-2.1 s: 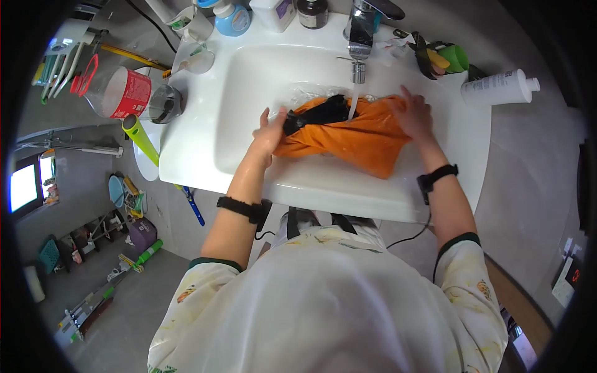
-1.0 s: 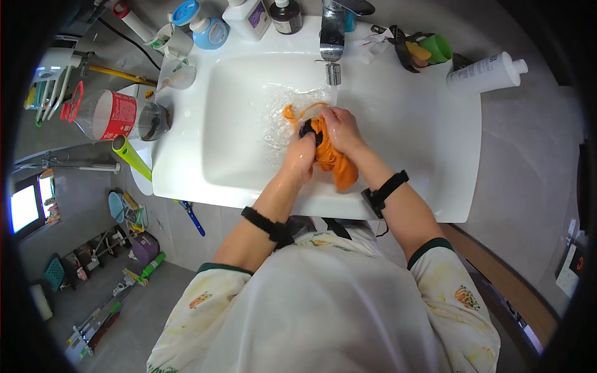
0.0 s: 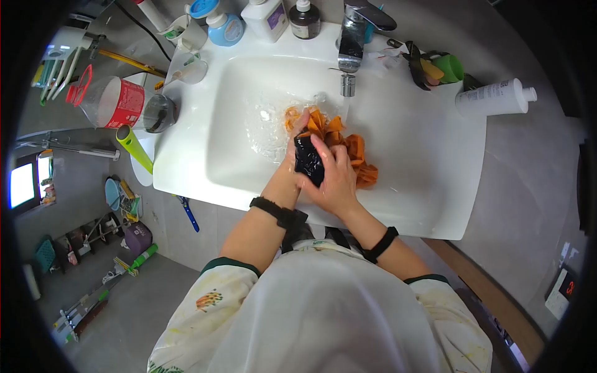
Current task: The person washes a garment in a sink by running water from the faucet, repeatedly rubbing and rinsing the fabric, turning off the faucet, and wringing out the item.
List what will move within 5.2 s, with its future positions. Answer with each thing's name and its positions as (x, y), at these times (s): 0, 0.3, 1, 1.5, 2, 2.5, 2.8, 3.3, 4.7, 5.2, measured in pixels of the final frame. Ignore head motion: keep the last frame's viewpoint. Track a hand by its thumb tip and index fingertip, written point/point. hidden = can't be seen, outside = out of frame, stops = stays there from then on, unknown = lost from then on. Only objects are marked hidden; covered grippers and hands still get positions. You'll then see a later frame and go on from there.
orange apron with black pocket: (325, 151) (330, 152) (328, 147) (326, 154) (333, 155) (310, 136) (314, 146) (316, 131) (285, 169) (315, 134)
left hand: (304, 109)/(330, 116) (321, 132)/(332, 134) (303, 113)/(326, 127) (314, 128)/(323, 126) (311, 149)/(295, 130) (282, 105)/(313, 111) (307, 120)/(320, 128) (284, 145)/(273, 132) (189, 153)/(160, 134) (310, 154)/(290, 128)
right hand: (303, 173)/(313, 142) (334, 132)/(333, 133) (322, 123)/(322, 110) (314, 145)/(321, 133) (329, 165)/(329, 135) (302, 150)/(303, 128) (305, 139)/(310, 132) (378, 55)/(401, 28) (472, 121)/(471, 107) (312, 166)/(322, 130)

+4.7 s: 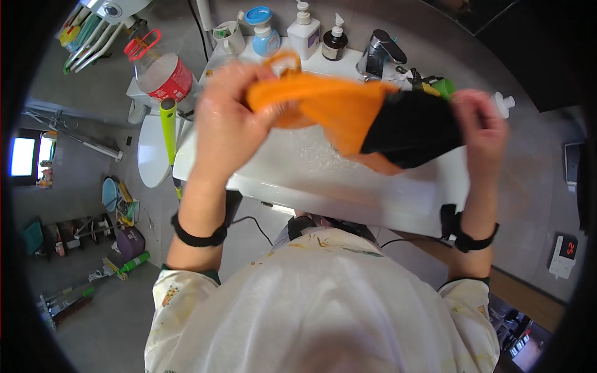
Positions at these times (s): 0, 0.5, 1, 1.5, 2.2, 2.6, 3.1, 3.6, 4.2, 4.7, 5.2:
orange apron with black pocket: (359, 119) (334, 141) (337, 133) (327, 142) (297, 125) (280, 128) (274, 124) (332, 112) (346, 126) (344, 125) (354, 141)
left hand: (286, 102)/(270, 81) (330, 158)/(313, 135) (325, 151)/(314, 127) (305, 113)/(335, 126) (266, 108)/(284, 105) (244, 115)/(263, 107) (236, 117)/(255, 105) (316, 104)/(312, 96) (309, 109)/(332, 113) (314, 105)/(341, 103) (343, 119)/(352, 124)
right hand: (459, 100)/(458, 94) (331, 169)/(339, 139) (346, 151)/(352, 117) (327, 149)/(331, 132) (344, 133)/(345, 125) (342, 148)/(340, 143) (342, 147)/(345, 146) (365, 91)/(333, 90) (357, 101)/(356, 99) (335, 130)/(349, 127) (371, 125)/(357, 127)

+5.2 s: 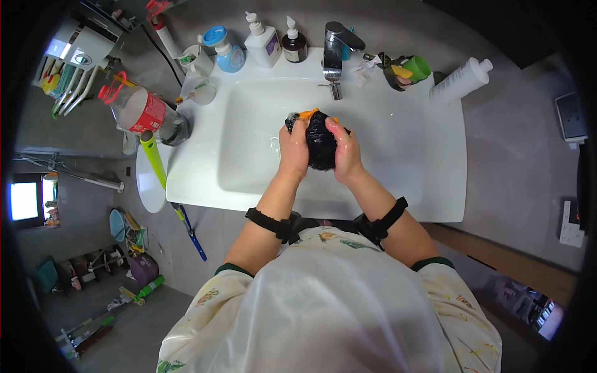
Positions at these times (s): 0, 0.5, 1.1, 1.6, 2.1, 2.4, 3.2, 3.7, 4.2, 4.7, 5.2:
orange apron with black pocket: (318, 139) (314, 146) (342, 152) (348, 144) (297, 103) (288, 125) (280, 150) (274, 132) (246, 149) (233, 148) (259, 143)
left hand: (302, 119)/(314, 122) (297, 128)/(308, 119) (361, 153)/(359, 147) (361, 145)/(360, 137) (249, 87)/(262, 78) (250, 118)/(266, 103) (260, 135)/(275, 128) (245, 134)/(268, 125) (226, 153)/(246, 148) (211, 155)/(229, 147) (238, 145)/(251, 141)
right hand: (330, 119)/(319, 124) (325, 124)/(313, 129) (365, 130)/(337, 127) (373, 121)/(341, 116) (330, 129)/(315, 139) (338, 119)/(325, 127) (295, 125)/(282, 135) (291, 101)/(273, 112) (320, 121)/(310, 142) (320, 158)/(321, 139) (323, 133)/(331, 119)

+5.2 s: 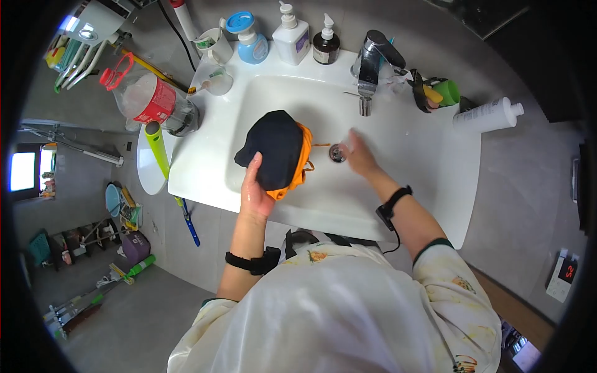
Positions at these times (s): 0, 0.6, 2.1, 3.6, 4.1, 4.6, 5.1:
orange apron with black pocket: (278, 153) (293, 158) (331, 135) (303, 154) (306, 165) (317, 163) (317, 163)
left hand: (256, 153)/(269, 147) (283, 159)/(275, 146) (258, 170)/(258, 159) (293, 184)/(288, 174) (277, 189)/(286, 174) (280, 211)/(285, 189) (295, 166)/(287, 159)
right hand: (342, 144)/(351, 130) (414, 76)/(400, 75) (415, 132)/(425, 108) (322, 188)/(324, 168) (363, 188)/(368, 191) (374, 182)/(381, 161) (349, 191)/(340, 187)

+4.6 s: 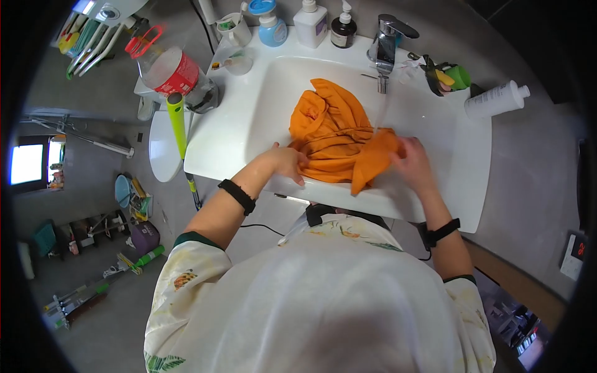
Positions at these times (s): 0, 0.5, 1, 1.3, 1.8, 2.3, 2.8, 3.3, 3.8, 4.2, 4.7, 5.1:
orange apron with black pocket: (338, 138) (337, 139) (365, 87) (378, 94) (356, 133) (363, 142) (376, 134) (385, 128) (386, 154) (388, 146) (394, 145) (399, 149)
left hand: (300, 185)/(304, 165) (314, 143)/(306, 138) outside/(261, 2) outside (287, 89)/(284, 89) (304, 116)/(302, 121) (284, 83)/(290, 89) (359, 69)/(358, 68) (370, 119)/(371, 99) (366, 129)/(362, 106) (361, 108)/(362, 101) (365, 140)/(365, 137)
right hand: (393, 157)/(399, 137) (370, 165)/(361, 161) (479, 100)/(470, 83) (499, 98)/(483, 87) (403, 136)/(406, 118) (391, 161)/(385, 155) (436, 146)/(431, 138) (350, 164)/(349, 136) (369, 114)/(380, 100) (393, 117)/(383, 100) (415, 121)/(410, 101) (428, 120)/(420, 106)

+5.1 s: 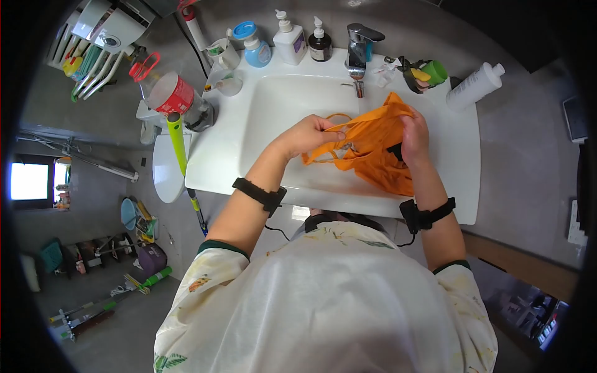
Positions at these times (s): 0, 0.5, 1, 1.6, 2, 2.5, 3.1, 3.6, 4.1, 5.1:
orange apron with black pocket: (375, 145) (345, 139) (350, 112) (334, 109) (338, 148) (334, 152) stops
left hand: (342, 140)/(343, 138) (292, 102)/(296, 96) (303, 26)/(316, 21) (222, 45)/(236, 37) (251, 108)/(258, 105) (232, 137)/(237, 133) (241, 147)/(247, 135) (245, 148)/(251, 139) (247, 150)/(253, 140) (263, 169)/(262, 163)
right hand: (399, 113)/(391, 102) (351, 178)/(343, 151) (352, 142)/(363, 102) (374, 167)/(374, 135) (385, 84)/(389, 61) (376, 67)/(377, 39) (377, 70)/(378, 41) (377, 70)/(377, 41) (377, 68)/(378, 41) (372, 68)/(378, 40)

